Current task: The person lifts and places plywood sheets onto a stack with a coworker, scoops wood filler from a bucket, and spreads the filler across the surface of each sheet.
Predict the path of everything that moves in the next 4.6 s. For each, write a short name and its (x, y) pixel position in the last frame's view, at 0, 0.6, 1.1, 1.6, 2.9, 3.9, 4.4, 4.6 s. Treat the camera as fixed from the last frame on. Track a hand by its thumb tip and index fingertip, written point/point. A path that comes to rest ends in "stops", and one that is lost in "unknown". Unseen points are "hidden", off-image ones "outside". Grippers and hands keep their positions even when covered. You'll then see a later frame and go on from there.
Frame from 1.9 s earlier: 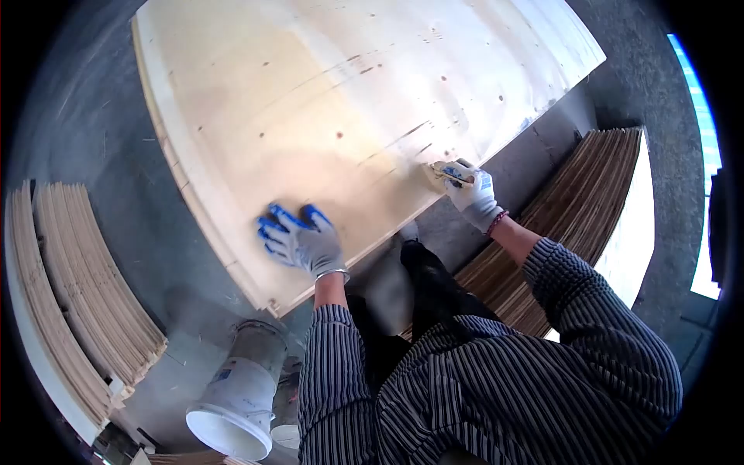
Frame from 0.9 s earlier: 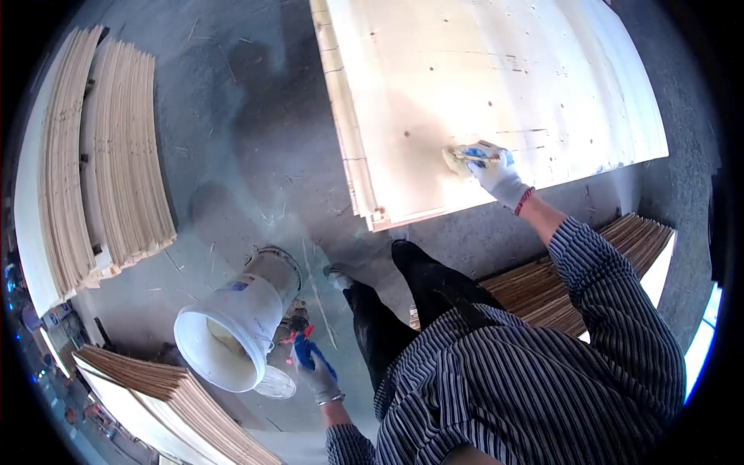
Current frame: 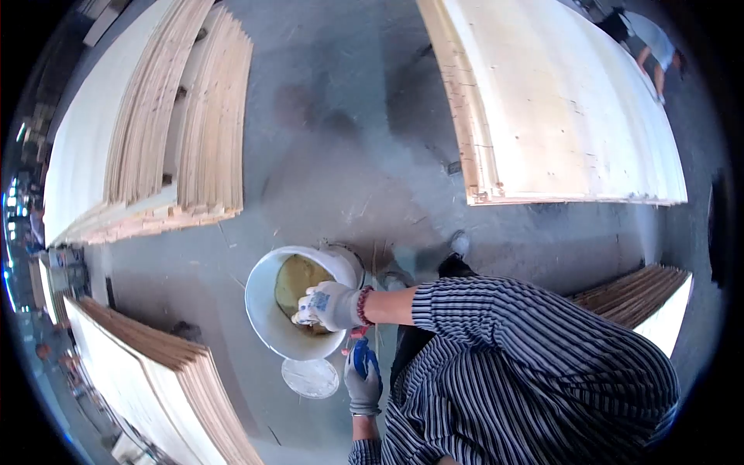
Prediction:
large thin plywood sheet: (558, 99) (558, 99) (618, 101) (649, 108) (639, 114) (647, 137) (689, 171) hidden
left hand: (368, 356)/(363, 343) (504, 167)/(493, 162) (500, 136)/(491, 144) (562, 155)/(556, 165) (497, 60)/(495, 68) (531, 53)/(539, 61) (678, 117)/(677, 115) unknown
right hand: (315, 320)/(299, 320) (548, 214)/(546, 211) (547, 193)/(540, 195) (595, 199)/(585, 204) (621, 247)/(614, 251) (601, 318)/(584, 324) (539, 353)/(532, 348) (538, 340)/(523, 334)

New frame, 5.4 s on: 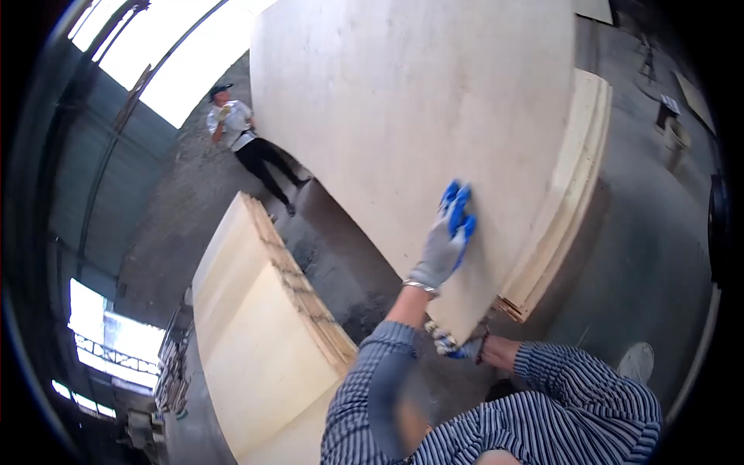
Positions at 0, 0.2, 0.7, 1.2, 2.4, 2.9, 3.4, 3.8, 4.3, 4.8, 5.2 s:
putty scraper with wood filler: hidden hidden hidden hidden (551, 463) (561, 457) outside (555, 452) (556, 452) (573, 420) (558, 381)
large thin plywood sheet: (413, 110) (429, 125) (437, 150) (442, 143) (503, 172) stops
left hand: (467, 222)/(463, 191) (402, 269)/(403, 254) (400, 275)/(403, 268) (471, 224)/(478, 235) (469, 279)/(475, 258) (496, 294)/(495, 269) unknown
right hand: (442, 319)/(434, 327) (437, 290)/(421, 300) (517, 305)/(499, 316) (540, 374)/(524, 368) outside (559, 459)/(560, 459) outside (554, 455)/(555, 454) (556, 457)/(559, 452) (568, 427)/(576, 419) (565, 391)/(573, 375)

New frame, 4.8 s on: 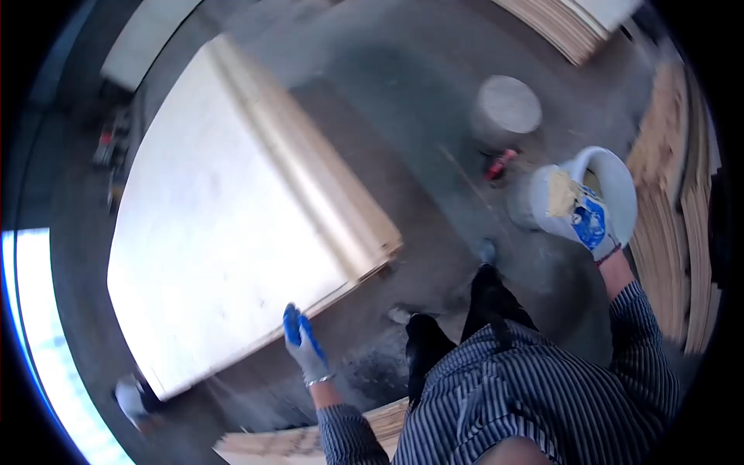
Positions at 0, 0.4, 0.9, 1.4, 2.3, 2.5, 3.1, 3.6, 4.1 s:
putty scraper with wood filler: (567, 195) (544, 234) (559, 232) (498, 227) (404, 321) (382, 292) (395, 411) (367, 386) (284, 372)
left hand: (301, 321)/(288, 309) (289, 372)/(272, 368) (389, 383)/(361, 387) (353, 367)/(325, 369) (246, 381)/(231, 379) (244, 382)/(229, 380) (238, 378)/(223, 371) (234, 378)/(218, 371) (196, 371)/(188, 368)
right hand: (574, 203)/(566, 192) (565, 227)/(545, 209) (577, 208)/(568, 200) (497, 236)/(492, 226) (416, 313)/(410, 308) (386, 295)/(384, 284) (399, 415)/(396, 407) (368, 388)/(371, 379) (283, 371)/(275, 361)

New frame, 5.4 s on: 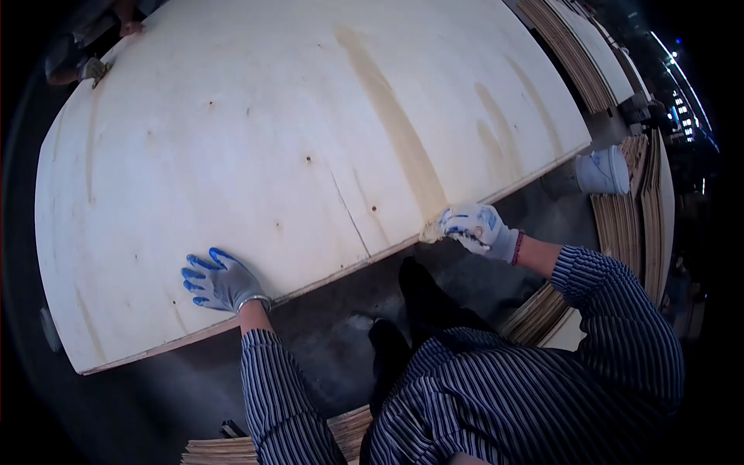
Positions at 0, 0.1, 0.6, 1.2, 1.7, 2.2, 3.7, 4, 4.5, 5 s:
putty scraper with wood filler: (438, 228) (437, 226) (328, 119) (355, 268) (167, 247) (165, 327) (125, 342) (120, 331) (116, 347) (80, 206)
left hand: (212, 252)/(189, 259) (212, 252)/(188, 258) (192, 267)/(167, 268) (191, 267)/(169, 268) (160, 404)/(152, 398) (190, 439)/(186, 435) (93, 341)/(87, 341) (86, 343)/(81, 341) unknown
right hand: (453, 232)/(445, 227) (450, 229)/(443, 221) (328, 119)/(326, 117) (370, 272)/(360, 266) (163, 243)/(160, 237) (166, 333)/(163, 322) (132, 349)/(127, 344) (121, 334)/(120, 330) (115, 347)/(113, 339) (76, 199)/(76, 195)

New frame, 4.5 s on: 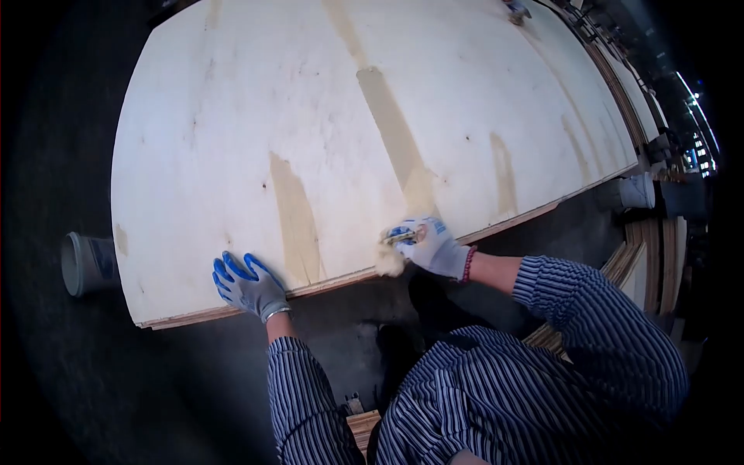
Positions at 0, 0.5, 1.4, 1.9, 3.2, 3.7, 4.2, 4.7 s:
putty scraper with wood filler: (399, 239) (395, 64) (427, 190) (424, 170) (323, 325) (314, 428) (307, 392) (314, 397)
right hand: (402, 239)/(390, 231) (401, 54)/(396, 52) (438, 182)/(423, 178) (426, 177)/(419, 172) (322, 314)/(309, 311) (307, 428)/(298, 434) (301, 400)/(300, 403) (315, 392)/(307, 398)

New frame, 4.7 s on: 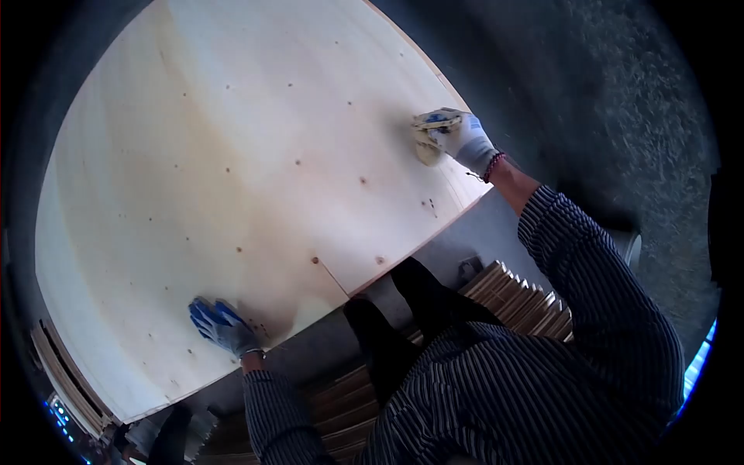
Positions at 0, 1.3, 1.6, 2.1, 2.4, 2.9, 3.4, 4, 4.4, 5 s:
putty scraper with wood filler: (430, 128) (395, 228) (309, 171) (222, 92) (250, 173) (342, 307) (299, 190) (279, 311) (235, 350) (103, 315)
left hand: (219, 302)/(198, 300) (206, 305)/(184, 305) (178, 333)/(164, 339) (176, 333)/(161, 339) unknown
right hand: (438, 134)/(434, 122) (411, 229)/(393, 227) (318, 165)/(307, 152) (221, 89)/(223, 85) (260, 175)/(258, 168) (359, 313)/(348, 308) (301, 183)/(303, 177) (278, 313)/(275, 300) (232, 353)/(234, 342) (100, 314)/(99, 308)

